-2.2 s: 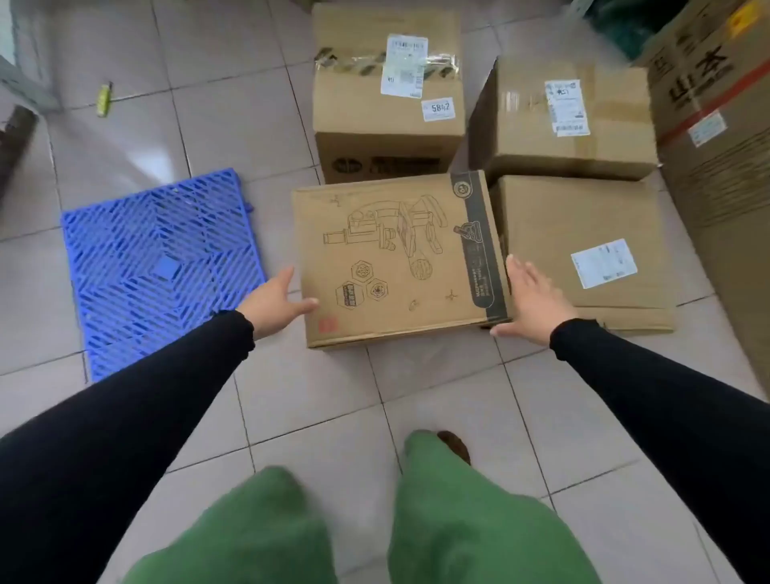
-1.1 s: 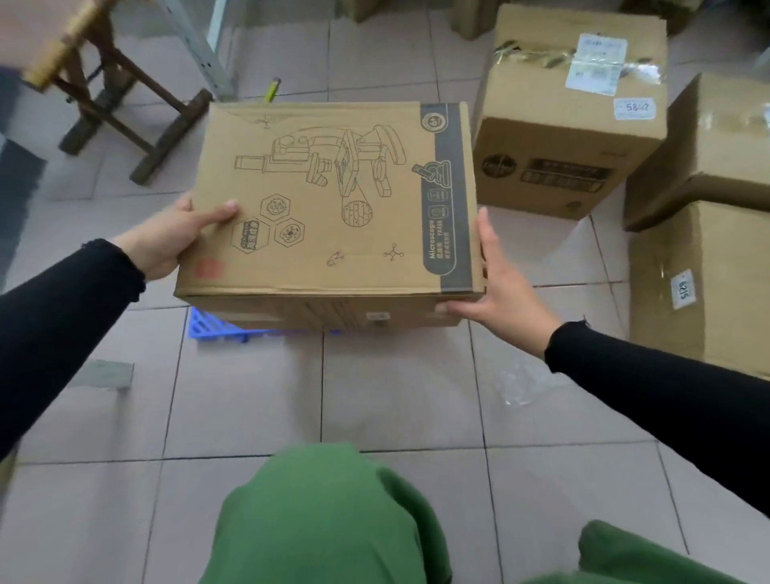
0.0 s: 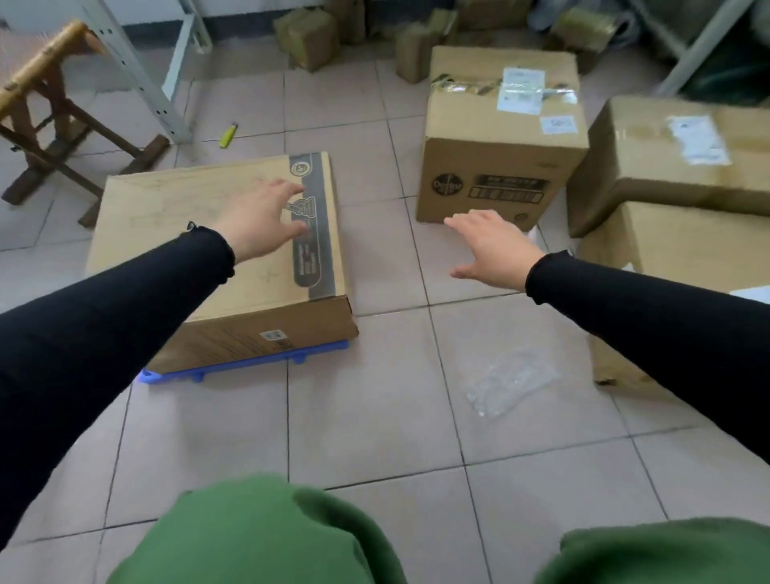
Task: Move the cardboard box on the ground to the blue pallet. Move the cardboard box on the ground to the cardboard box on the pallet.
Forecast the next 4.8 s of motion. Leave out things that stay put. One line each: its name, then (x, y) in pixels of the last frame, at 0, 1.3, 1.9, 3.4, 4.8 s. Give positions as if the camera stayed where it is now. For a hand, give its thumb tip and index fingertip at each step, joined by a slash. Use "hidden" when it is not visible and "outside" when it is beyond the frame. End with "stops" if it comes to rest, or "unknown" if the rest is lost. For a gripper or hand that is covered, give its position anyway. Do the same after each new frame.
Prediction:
flat creased cardboard box: (686, 271) outside outside (164, 190) hidden
brown-taped cardboard box: (674, 157) (674, 157) (674, 157) (674, 157) (675, 183)
left hand: (305, 225)/(299, 188) (698, 321)/(664, 267) (741, 182)/(717, 89) (79, 186)/(24, 143) (662, 170)/(629, 161)
right hand: (449, 272)/(449, 217) outside outside (299, 258)/(328, 161) outside

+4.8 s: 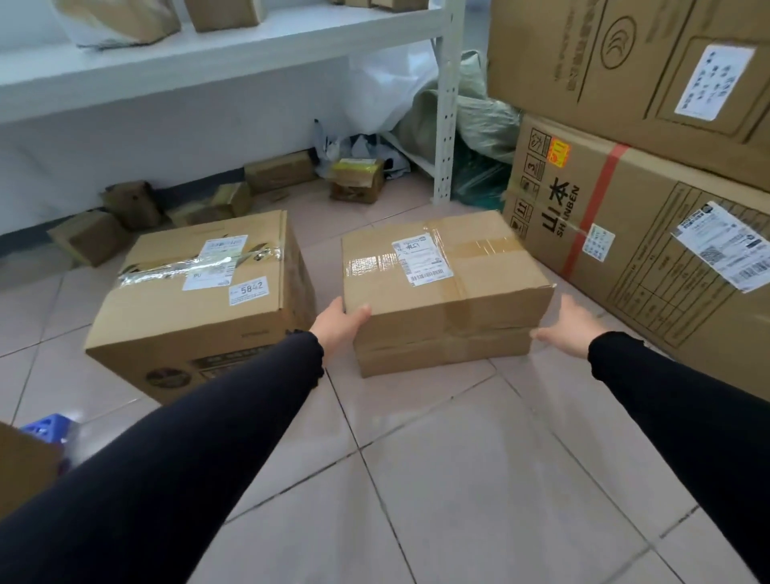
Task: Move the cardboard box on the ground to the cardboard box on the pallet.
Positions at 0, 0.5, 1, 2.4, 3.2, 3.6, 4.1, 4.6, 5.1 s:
brown-taped cardboard box: (443, 289) (434, 205) (71, 131) outside stops
Dettol cardboard box: (202, 307) (202, 307) (202, 307) (202, 307) (202, 307) (212, 314) (223, 325) outside hidden
left hand: (369, 305)/(351, 299) (337, 224)/(321, 214) outside unknown
right hand: (531, 331)/(564, 298) (513, 234)/(567, 201) (34, 132)/(55, 16) outside (268, 323)/(295, 270) (281, 364)/(303, 323) (271, 339)/(304, 313) outside unknown

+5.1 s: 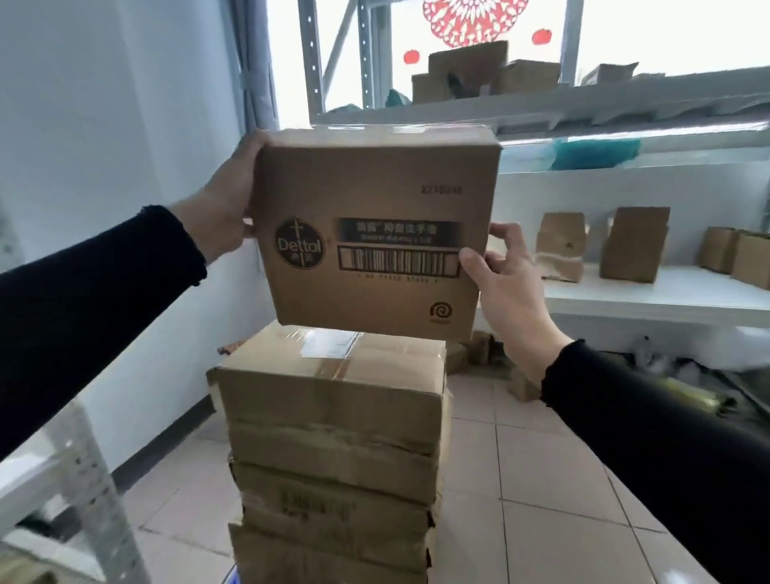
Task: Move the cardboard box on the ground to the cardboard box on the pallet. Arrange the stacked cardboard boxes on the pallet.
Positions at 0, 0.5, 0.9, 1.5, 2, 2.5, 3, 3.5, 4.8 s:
Dettol cardboard box: (375, 231) (323, 285) (330, 281) (329, 285) (326, 342) stops
left hand: (281, 141)/(291, 166) (222, 183)/(248, 214) (254, 374)/(249, 353) (257, 374)/(247, 362) (248, 451)/(218, 425) (252, 464)/(248, 447) (252, 464)/(249, 446) (261, 517)/(240, 488) (263, 552)/(254, 515)
right hand: (470, 247)/(480, 232) (408, 303)/(422, 278) (406, 383)/(424, 342) (399, 392)/(420, 355) (419, 470)/(451, 435) (406, 491)/(422, 452) (410, 495)/(420, 461) (391, 557)/(438, 496) (399, 562)/(417, 530)

